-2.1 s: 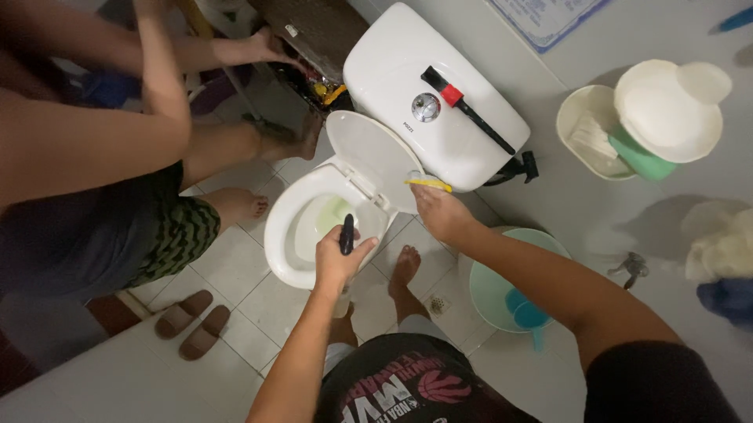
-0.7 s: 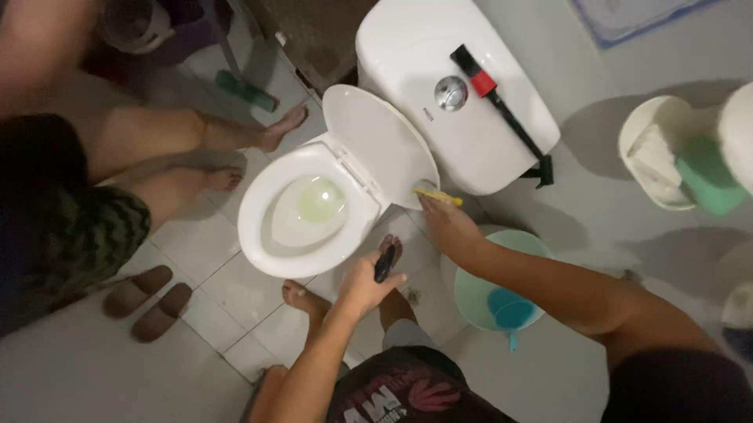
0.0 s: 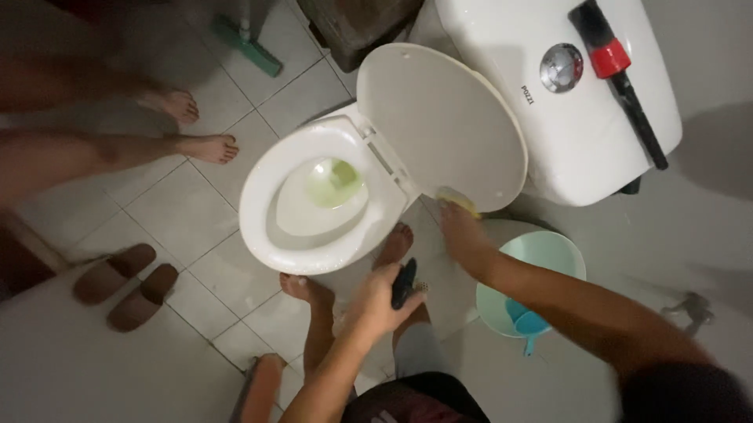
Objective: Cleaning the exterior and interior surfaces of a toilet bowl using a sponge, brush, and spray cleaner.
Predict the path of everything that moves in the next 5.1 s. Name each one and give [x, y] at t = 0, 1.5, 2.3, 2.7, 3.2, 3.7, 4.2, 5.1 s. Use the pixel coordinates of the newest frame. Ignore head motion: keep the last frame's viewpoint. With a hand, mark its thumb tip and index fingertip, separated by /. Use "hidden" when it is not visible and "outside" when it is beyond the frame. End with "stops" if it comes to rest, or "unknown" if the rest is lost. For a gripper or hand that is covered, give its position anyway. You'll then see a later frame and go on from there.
clear spray bottle with black nozzle: [400, 290] [302, 273] [320, 234] [322, 236] [289, 241] [289, 246] [291, 247] [297, 252]
round yellow and grey sponge: [458, 202] [380, 110] [433, 137] [485, 147] [435, 126] [394, 108] [385, 164] [369, 137]
left hand: [420, 291]/[396, 267] [326, 269]/[311, 265] [339, 244]/[330, 235] [357, 242]/[343, 231] [318, 234]/[308, 226] [318, 243]/[310, 236] [319, 242]/[312, 234] [324, 249]/[319, 242]
right hand: [442, 220]/[437, 193] [367, 135]/[353, 104] [406, 164]/[401, 132] [434, 151]/[449, 132] [411, 105]/[429, 75] [385, 145]/[373, 116] [383, 171]/[384, 154] [366, 156]/[370, 144]

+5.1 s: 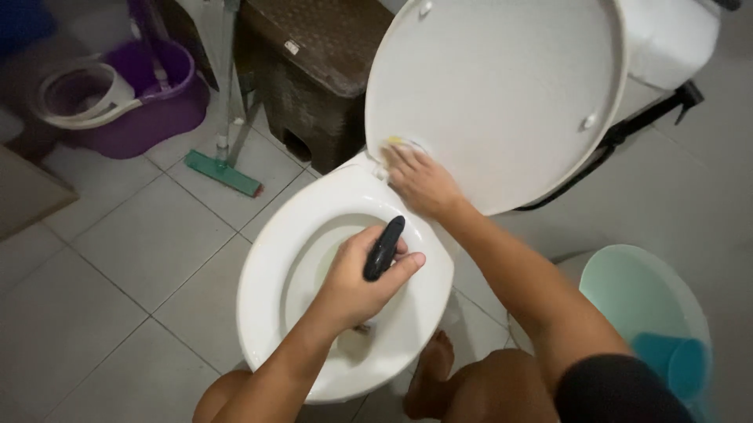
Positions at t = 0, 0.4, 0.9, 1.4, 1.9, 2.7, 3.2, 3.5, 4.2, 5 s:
clear spray bottle with black nozzle: [371, 286] [382, 285] [395, 285] [361, 294] [352, 294] [360, 289] [372, 290] [408, 279] [379, 294] [301, 342]
round yellow and grey sponge: [400, 149] [490, 21] [523, 157] [460, 183] [403, 207] [427, 204] [445, 243] [447, 236] [427, 251] [361, 290]
black brush with red collar: outside outside outside outside outside outside outside outside [518, 106] [401, 250]
left hand: [417, 259]/[399, 259] [434, 262]/[413, 264] [441, 267]/[420, 266] [410, 270]/[392, 268] [398, 273]/[377, 273] [406, 272]/[388, 267] [414, 265]/[399, 263] [452, 250]/[432, 220] [415, 255]/[398, 254] [341, 305]/[331, 295]
right hand: [402, 173]/[401, 159] [492, 44]/[483, 10] [498, 207]/[499, 176] [436, 211]/[431, 197] [396, 212]/[404, 201] [418, 218]/[411, 197] [455, 246]/[445, 222] [455, 226]/[460, 215] [660, 19]/[660, 10] [428, 292]/[405, 282]

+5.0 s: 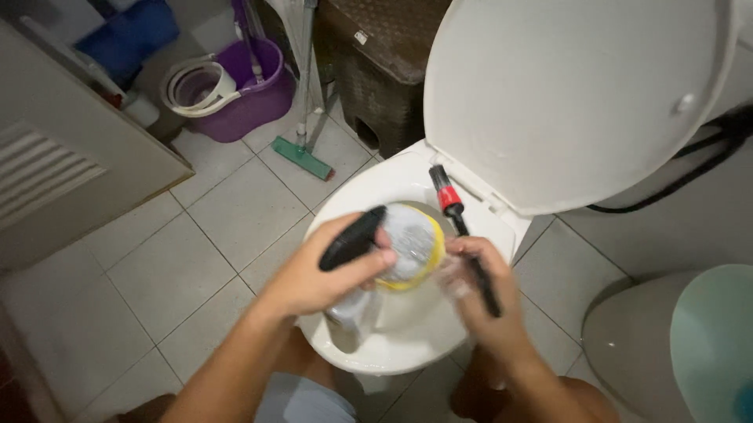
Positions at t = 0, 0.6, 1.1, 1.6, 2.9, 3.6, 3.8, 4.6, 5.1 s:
clear spray bottle with black nozzle: [351, 282] [357, 299] [360, 253] [357, 260] [360, 273] [360, 277] [357, 274] [360, 274] [363, 276]
round yellow and grey sponge: [408, 246] [395, 299] hidden hidden hidden hidden [391, 275] [396, 276] [398, 278]
black brush with red collar: [462, 233] [420, 268] [555, 253] [488, 190] [455, 141] [461, 141] [455, 154] [464, 146] [495, 162]
left hand: [388, 255]/[382, 248] [396, 282]/[399, 274] [438, 246]/[401, 236] [426, 252]/[394, 244] [428, 264]/[398, 257] [430, 267]/[401, 257] [425, 262]/[400, 256] [426, 261]/[402, 254] [433, 264]/[408, 261]
right hand: [478, 264]/[457, 253] [418, 304]/[415, 278] [548, 240]/[537, 250] [481, 181]/[481, 181] [463, 149]/[465, 155] [458, 150]/[459, 150] [462, 148]/[463, 150] [468, 167]/[482, 181] [492, 186]/[502, 187]

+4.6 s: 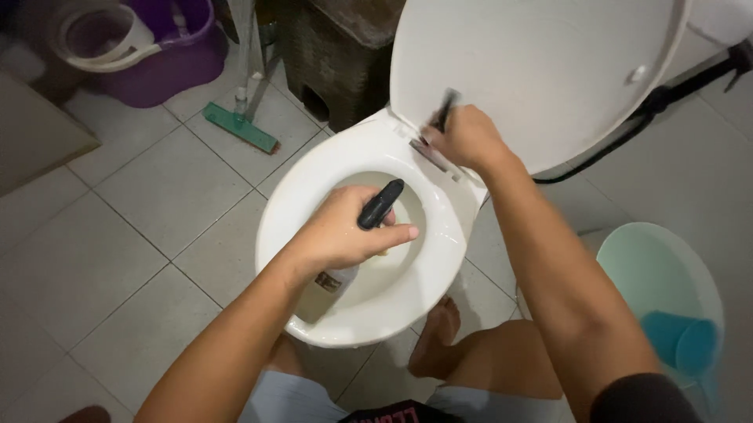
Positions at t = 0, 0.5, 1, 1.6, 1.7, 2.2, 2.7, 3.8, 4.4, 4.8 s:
clear spray bottle with black nozzle: [346, 254] [349, 255] [368, 266] [378, 264] [377, 260] [379, 259] [368, 267] [351, 258] [347, 256] [343, 261]
black brush with red collar: [437, 121] [464, 137] [497, 200] [500, 199] [494, 198] [499, 186] [470, 189] [384, 117] [449, 157] [460, 152]
left hand: [413, 234]/[386, 231] [421, 237]/[392, 237] [432, 248]/[405, 247] [444, 258]/[409, 254] [443, 256]/[410, 250] [447, 260]/[413, 250] [438, 253]/[406, 244] [419, 240]/[385, 237] [418, 240]/[385, 236] [412, 238]/[379, 234]
right hand: [431, 144]/[444, 157] [454, 162]/[462, 163] [487, 188]/[478, 189] [482, 194]/[477, 194] [486, 189]/[489, 187] [476, 189]/[473, 190] [469, 166]/[463, 173] [381, 123]/[380, 122] [441, 159]/[437, 158] [435, 159]/[434, 165]

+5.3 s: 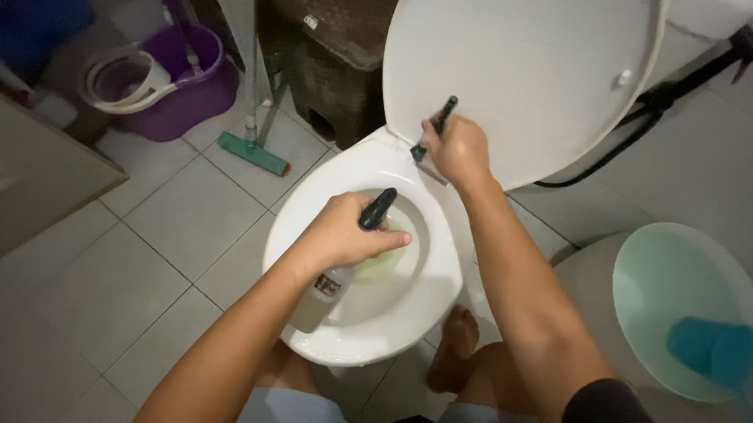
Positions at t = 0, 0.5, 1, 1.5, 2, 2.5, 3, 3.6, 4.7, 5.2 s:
clear spray bottle with black nozzle: [340, 262] [337, 260] [335, 261] [341, 260] [359, 260] [367, 264] [359, 270] [334, 269] [333, 268] [370, 287]
round yellow and grey sponge: hidden hidden hidden hidden hidden hidden hidden hidden [373, 254] [410, 281]
black brush with red collar: [435, 128] [403, 111] [403, 114] [426, 127] [479, 160] [522, 219] [546, 103] [477, 154] [428, 146] [540, 226]
left hand: [405, 242]/[375, 238] [402, 241]/[372, 236] [402, 242]/[374, 236] [406, 243]/[376, 238] [423, 249]/[395, 241] [433, 253]/[403, 249] [427, 258]/[396, 254] [405, 234]/[379, 234] [403, 238]/[374, 240] [446, 265]/[419, 265]
right hand: [421, 124]/[427, 137] [397, 126]/[413, 125] [396, 119]/[420, 131] [418, 134]/[435, 144] [469, 177]/[480, 185] [552, 203]/[554, 203] [550, 96]/[544, 92] [453, 158]/[451, 153] [417, 151]/[420, 149] [521, 231]/[523, 227]

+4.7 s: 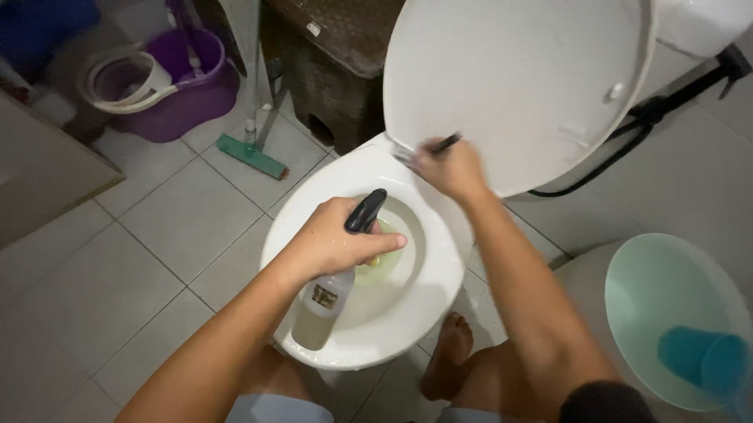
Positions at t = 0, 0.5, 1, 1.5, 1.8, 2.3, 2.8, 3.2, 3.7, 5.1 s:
clear spray bottle with black nozzle: [333, 273] [370, 291] [385, 295] [383, 279] [384, 286] [367, 301] [359, 304] [383, 264] [388, 269] [418, 354]
round yellow and grey sponge: [373, 258] [410, 286] [415, 277] [420, 267] [409, 269] [435, 225] [432, 218] [563, 168] [589, 58] [472, 57]
black brush with red collar: [428, 150] [537, 231] outside outside outside outside outside outside outside hidden
left hand: [403, 243]/[374, 245] [445, 270]/[418, 270] [458, 270]/[425, 272] [439, 244]/[413, 249] [440, 249]/[424, 252] [437, 258]/[415, 251] [434, 280]/[395, 282] [443, 249]/[419, 251] [444, 239]/[420, 240] [640, 406]/[588, 342]
right hand: [417, 155]/[420, 152] [519, 236]/[521, 231] outside [697, 23]/outside [414, 275]/[407, 221] [452, 228]/[431, 210] [458, 222]/[435, 203] [549, 176]/[601, 153] [535, 113]/[572, 46] [456, 111]/[458, 37]

